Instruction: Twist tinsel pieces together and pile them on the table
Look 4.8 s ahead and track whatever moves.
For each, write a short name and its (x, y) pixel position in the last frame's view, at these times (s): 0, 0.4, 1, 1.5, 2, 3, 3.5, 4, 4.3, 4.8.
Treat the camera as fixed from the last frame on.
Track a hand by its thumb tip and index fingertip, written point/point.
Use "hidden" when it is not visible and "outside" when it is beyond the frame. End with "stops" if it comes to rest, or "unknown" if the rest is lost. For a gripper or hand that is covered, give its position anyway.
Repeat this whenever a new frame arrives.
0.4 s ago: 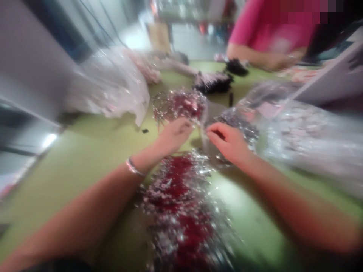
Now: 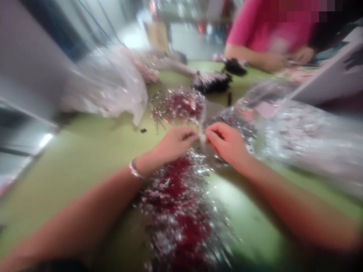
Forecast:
thin red and silver tinsel strand: (198, 135) (199, 142) (172, 152) (172, 153) (172, 153) (172, 153) hidden hidden hidden hidden
thin red and silver tinsel strand: hidden hidden hidden hidden (174, 135) (181, 133) (195, 135) (197, 140) (194, 146) (183, 150)
small silver tinsel piece: hidden hidden hidden hidden hidden (215, 128) (201, 135) (202, 140) (199, 146) hidden
left hand: (198, 137)/(197, 144) (196, 141)/(195, 146) (171, 127)/(179, 128) (172, 134)/(170, 137) (174, 120)/(173, 117) (179, 133)/(177, 136) (194, 135)/(190, 138) (194, 142)/(193, 147) (194, 143)/(193, 145) (182, 133)/(179, 136)
right hand: (205, 134)/(205, 138) (204, 141)/(208, 148) (199, 152)/(207, 162) (219, 130)/(220, 136) (218, 136)/(219, 138) (219, 132)/(214, 131) (205, 138)/(201, 139) (204, 143)/(201, 147) (200, 149)/(203, 157) (222, 133)/(218, 134)

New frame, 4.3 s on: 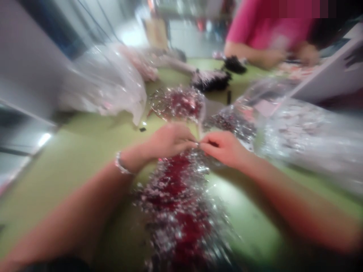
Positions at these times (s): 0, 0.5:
thin red and silver tinsel strand: (194, 144) (183, 149)
left hand: (193, 141)/(192, 144) (181, 131)/(178, 135)
right hand: (200, 147)/(203, 155) (222, 131)/(218, 133)

